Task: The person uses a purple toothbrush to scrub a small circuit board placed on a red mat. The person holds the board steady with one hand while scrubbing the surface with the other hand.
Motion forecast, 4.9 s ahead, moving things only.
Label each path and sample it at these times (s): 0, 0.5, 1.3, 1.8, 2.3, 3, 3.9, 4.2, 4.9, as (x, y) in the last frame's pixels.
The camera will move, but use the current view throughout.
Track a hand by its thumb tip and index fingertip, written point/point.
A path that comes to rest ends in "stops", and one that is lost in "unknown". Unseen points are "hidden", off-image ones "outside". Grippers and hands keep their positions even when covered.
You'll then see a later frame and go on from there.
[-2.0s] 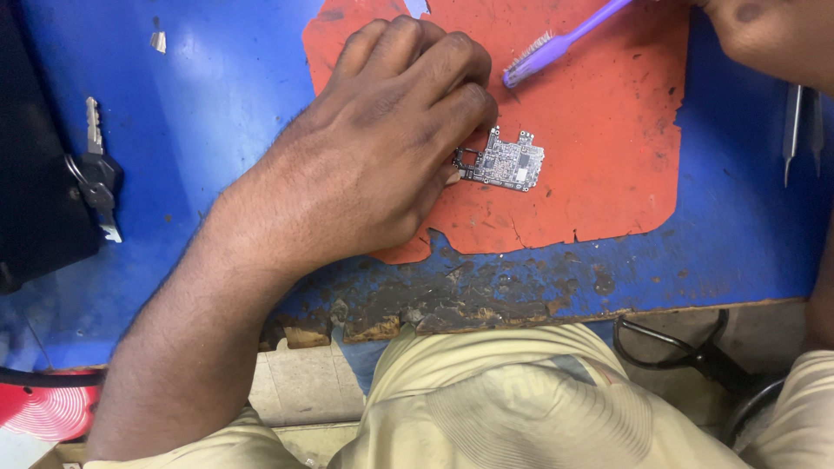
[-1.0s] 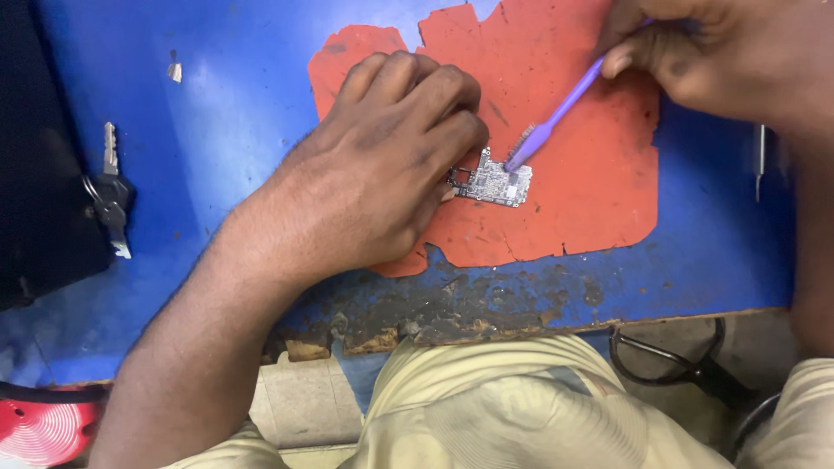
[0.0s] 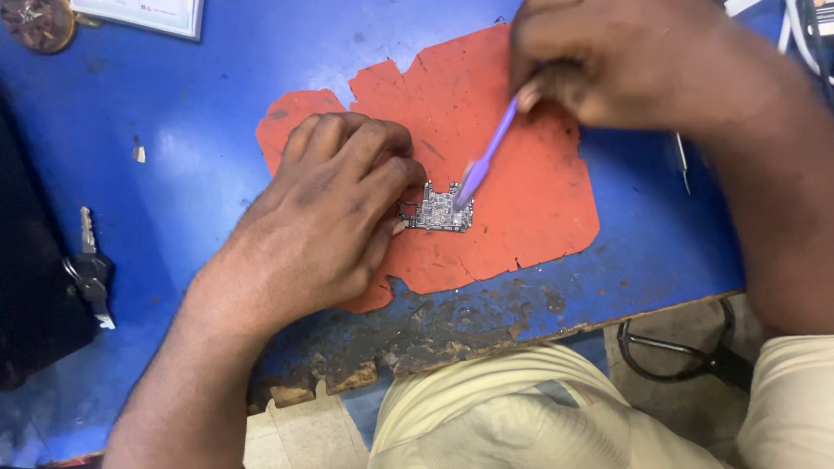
purple toothbrush: (502, 129) (488, 169) (474, 150) (457, 171) (469, 138) (468, 134) (464, 132) (460, 138) (446, 148)
left hand: (392, 223)/(414, 179) (397, 219)/(412, 183) (397, 223)/(418, 182) (402, 221)/(417, 183) (395, 221)/(417, 178) (395, 224)/(419, 172) (385, 219)/(415, 151) stops
right hand: (534, 93)/(532, 84) (536, 140)/(521, 130) (524, 119)/(507, 112) (535, 141)/(487, 130) (514, 90)/(501, 91) (536, 94)/(511, 92) (522, 91)/(511, 89) (534, 109)/(519, 103) (513, 119)/(490, 114)

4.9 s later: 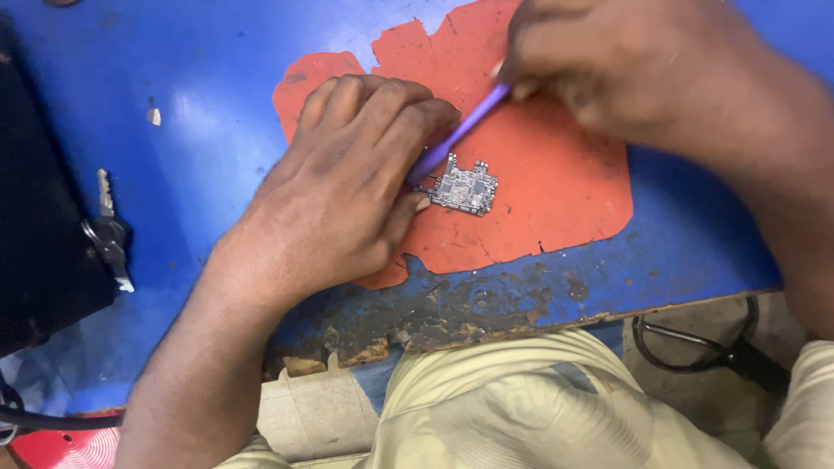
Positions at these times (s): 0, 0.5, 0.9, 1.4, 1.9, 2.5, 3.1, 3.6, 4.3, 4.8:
purple toothbrush: (474, 117) (480, 121) (468, 135) (479, 120) (479, 136) (470, 136) (471, 134) (482, 121) (484, 142) (505, 105)
left hand: (412, 198)/(446, 114) (414, 198)/(446, 122) (419, 206)/(442, 133) (424, 214)/(438, 138) (420, 227)/(437, 150) (432, 228)/(436, 141) (432, 226)/(436, 143) (424, 229)/(434, 146) (410, 200)/(433, 157) (408, 198)/(433, 157)
right hand: (551, 87)/(527, 79) (564, 87)/(526, 84) (546, 104)/(509, 101) (534, 89)/(520, 77) (561, 109)/(530, 101) (544, 114)/(510, 108) (547, 109)/(511, 106) (566, 82)/(527, 81) (572, 103)/(526, 99) (587, 95)/(540, 86)

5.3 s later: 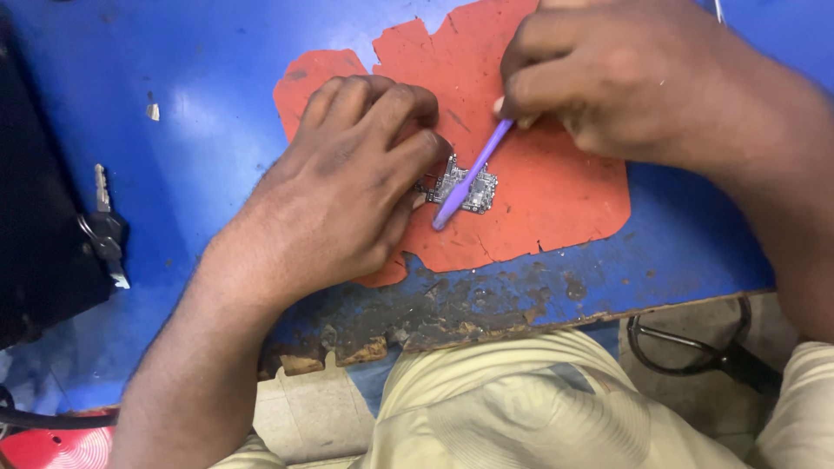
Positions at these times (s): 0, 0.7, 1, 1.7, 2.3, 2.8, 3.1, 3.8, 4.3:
purple toothbrush: (489, 149) (495, 150) (497, 155) (512, 156) (507, 158) (518, 119) (506, 131) (505, 113) (478, 148)
right hand: (573, 115)/(541, 112) (576, 110)/(541, 105) (573, 113)/(540, 115) (604, 114)/(555, 110) (598, 115)/(547, 109) (596, 91)/(553, 81) (592, 94)/(543, 89) (581, 83)/(539, 75) (561, 95)/(519, 98)

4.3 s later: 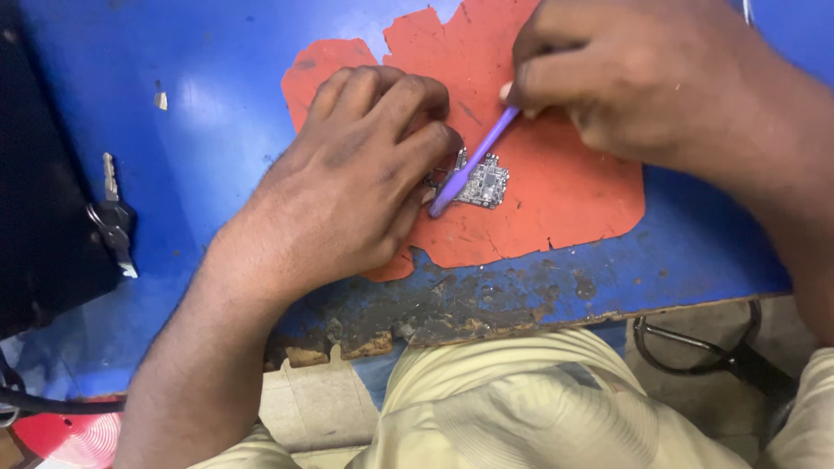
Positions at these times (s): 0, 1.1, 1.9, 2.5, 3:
purple toothbrush: (489, 142) (519, 121) (524, 117) (534, 99) (527, 116)
small circuit board: (474, 182) (471, 181) (465, 187) stops
left hand: (422, 190)/(439, 151) (421, 191)/(439, 157) (433, 228)/(421, 171) (414, 205)/(428, 170) (411, 197)/(435, 169)
right hand: (576, 89)/(533, 91) (615, 76)/(575, 78) (604, 72)/(581, 69) (590, 53)/(569, 51) (600, 71)/(577, 67)

